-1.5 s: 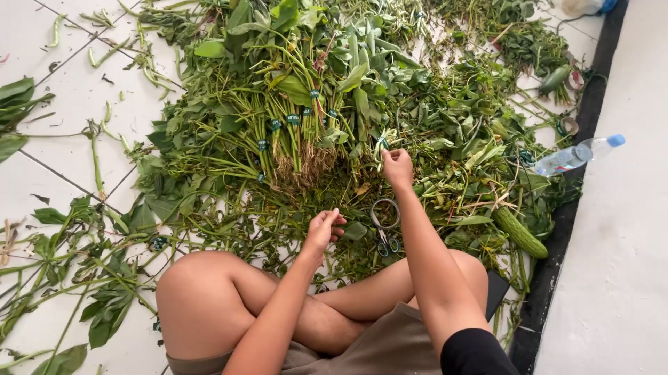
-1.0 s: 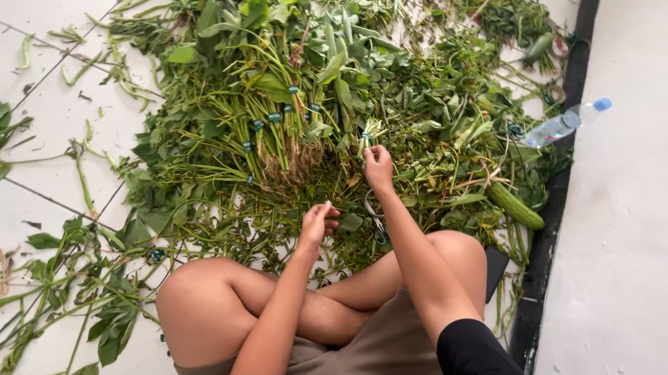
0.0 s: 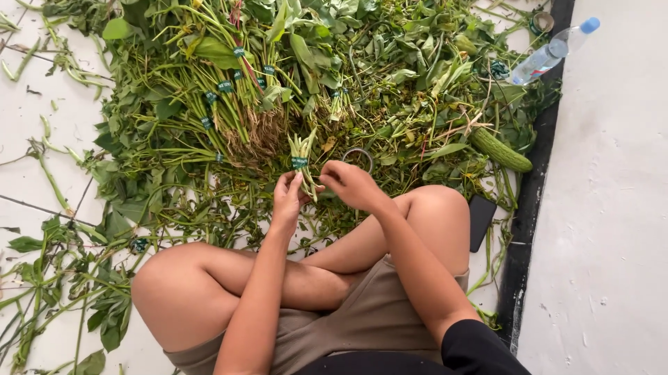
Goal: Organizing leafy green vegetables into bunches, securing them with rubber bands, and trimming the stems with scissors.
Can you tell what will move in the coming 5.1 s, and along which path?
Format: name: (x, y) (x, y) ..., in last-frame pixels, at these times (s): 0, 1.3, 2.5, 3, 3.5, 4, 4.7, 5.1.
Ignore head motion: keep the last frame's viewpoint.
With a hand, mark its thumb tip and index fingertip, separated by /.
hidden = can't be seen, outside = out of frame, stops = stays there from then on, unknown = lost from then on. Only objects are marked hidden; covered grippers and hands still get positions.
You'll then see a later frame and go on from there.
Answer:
bundle of green beans: (302, 164) (298, 156) (262, 164) (267, 163) (274, 159) stops
black-handled scissors: (356, 195) (356, 195) (360, 187) (357, 192) (355, 180) (295, 188) (290, 199) (293, 197)
green tape band: (300, 162) (295, 155) (261, 163) (266, 169) (271, 161) (270, 162) (270, 160) (275, 160)
left hand: (300, 174)/(302, 173) (295, 170)/(299, 166) (257, 174)/(275, 160) (273, 171)/(271, 166) (269, 173)/(270, 157) (264, 177)/(264, 159) (268, 175)/(266, 157) (276, 178)/(271, 160)
right hand: (324, 179)/(328, 185) (495, 224)/(493, 229) (362, 200)/(377, 182) (365, 194)/(378, 196) (366, 188)/(371, 191) (321, 189)/(314, 215) (303, 202)/(308, 226) (305, 197)/(307, 222)

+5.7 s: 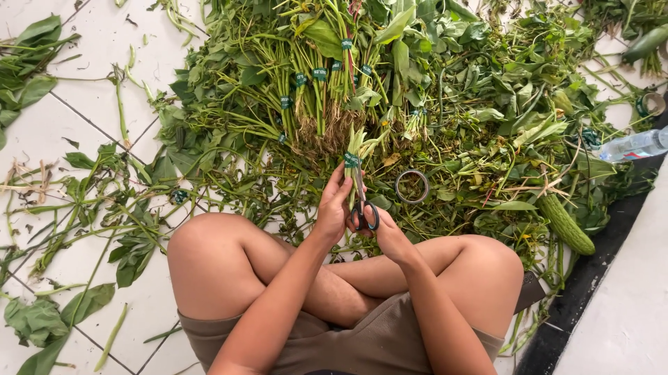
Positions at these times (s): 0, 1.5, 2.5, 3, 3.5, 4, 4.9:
bundle of green beans: (354, 158) (354, 161) (343, 165) (357, 171) (368, 176) (367, 175) (331, 176)
black-handled scissors: (363, 202) (361, 202) (381, 215) (378, 222) stops
green tape band: (352, 160) (352, 163) hidden hidden hidden (387, 195) hidden
left hand: (348, 180)/(347, 161) (349, 183)/(350, 163) (336, 173)/(344, 166) (353, 177)/(360, 185) (363, 184)/(366, 168) (355, 180)/(371, 165) (333, 188)/(313, 180)
right hand: (367, 203)/(356, 227) (363, 204)/(357, 228) (385, 223)/(396, 226) (375, 188)/(377, 174) (375, 186)/(375, 187) (400, 180)/(397, 180) (345, 226)/(344, 228)

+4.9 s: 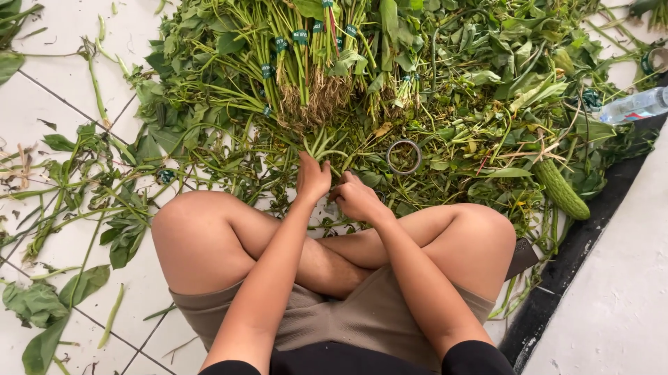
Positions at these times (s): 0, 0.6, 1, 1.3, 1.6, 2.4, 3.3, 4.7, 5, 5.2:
bundle of green beans: (322, 149) (329, 157) (344, 151) (348, 148) (350, 144) (375, 117) (450, 81) stops
left hand: (324, 161)/(304, 153) (333, 163)/(326, 167) (348, 155)/(329, 138) (351, 170)/(331, 141) (343, 158)/(340, 133) (369, 126)/(375, 97) (381, 124)/(382, 110) (351, 153)/(351, 147) (352, 156)/(352, 146) (347, 156)/(345, 140)
right hand: (338, 198)/(336, 201) (348, 198)/(336, 185) (344, 196)/(345, 197) (338, 192)/(348, 203) (339, 198)/(344, 204) (347, 181)/(347, 187) (373, 147)/(367, 141) (357, 147)/(362, 145) (367, 142)/(371, 142) (372, 141)/(376, 141)

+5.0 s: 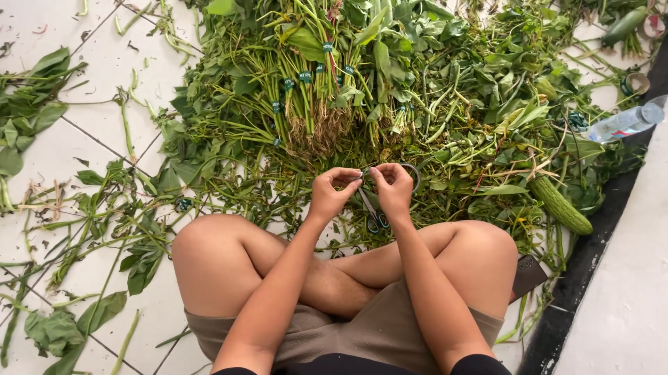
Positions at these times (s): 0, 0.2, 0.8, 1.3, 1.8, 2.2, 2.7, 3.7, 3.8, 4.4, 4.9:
green tape band: (365, 172) (363, 172) (358, 175) (354, 173) (359, 173) stops
left hand: (359, 184)/(359, 174) (354, 183)/(352, 169) (359, 183)/(355, 176) (353, 179)/(350, 169) (353, 177)/(355, 166) (357, 182)/(358, 174) (357, 184)/(356, 173) (352, 182)/(352, 181) (354, 182)/(350, 185) (355, 184)/(351, 184) (358, 184)/(357, 186)
right hand: (373, 171)/(377, 170) (377, 169)/(381, 170) (360, 179)/(360, 174) (362, 175)/(360, 172) (362, 179)/(363, 173) (362, 180)/(363, 174) (360, 176)/(363, 171) (360, 181)/(359, 181) (361, 181)/(357, 184) (361, 179)/(365, 174) (360, 178)/(370, 172)

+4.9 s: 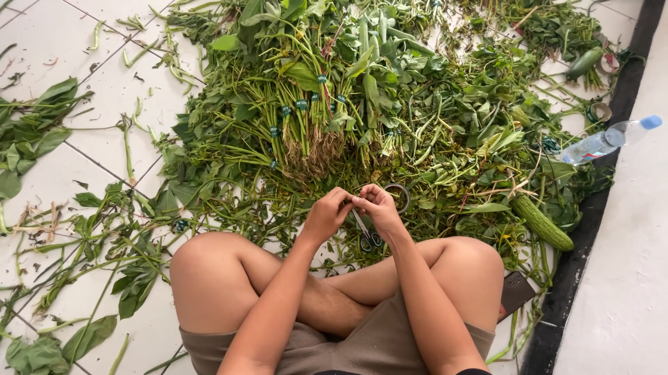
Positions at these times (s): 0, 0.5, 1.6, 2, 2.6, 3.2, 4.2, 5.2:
red-stemmed leafy bunch: (329, 43) (329, 43) (329, 43) (329, 43) (329, 43) (340, 9) (307, 101) (339, 122)
left hand: (351, 203)/(350, 205) (353, 198)/(351, 186) (329, 178)/(323, 173) (318, 156)/(316, 159) (331, 94)/(314, 94) (309, 78)/(314, 73) (298, 172)/(312, 170) (311, 181)/(324, 176)
right hand: (353, 198)/(363, 193) (386, 170)/(393, 158) (372, 185)/(372, 181) (347, 206)/(357, 185) (358, 195)/(355, 193) (368, 210)/(382, 200) (392, 215)/(398, 211) (369, 239)/(382, 232)

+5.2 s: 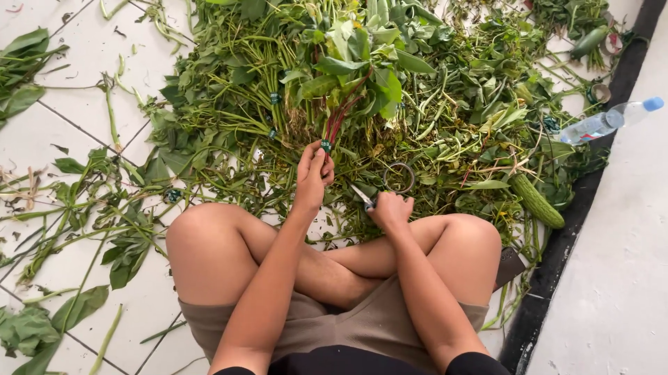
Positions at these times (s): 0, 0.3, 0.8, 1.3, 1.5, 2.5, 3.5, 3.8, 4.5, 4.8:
black-handled scissors: (368, 202) (389, 190) (375, 179) (372, 185) (369, 187) (358, 183) stops
red-stemmed leafy bunch: (352, 83) (347, 85) (369, 92) (360, 89) stops
left hand: (319, 149)/(332, 144) (324, 157)/(332, 143) (345, 161)/(344, 142) (339, 160)/(338, 135) stops
right hand: (370, 210)/(382, 203) (397, 204)/(404, 203) (389, 187)/(366, 205) (382, 192)/(367, 212) (380, 196)/(365, 216) (361, 196)/(353, 207) (350, 194)/(347, 206) stops

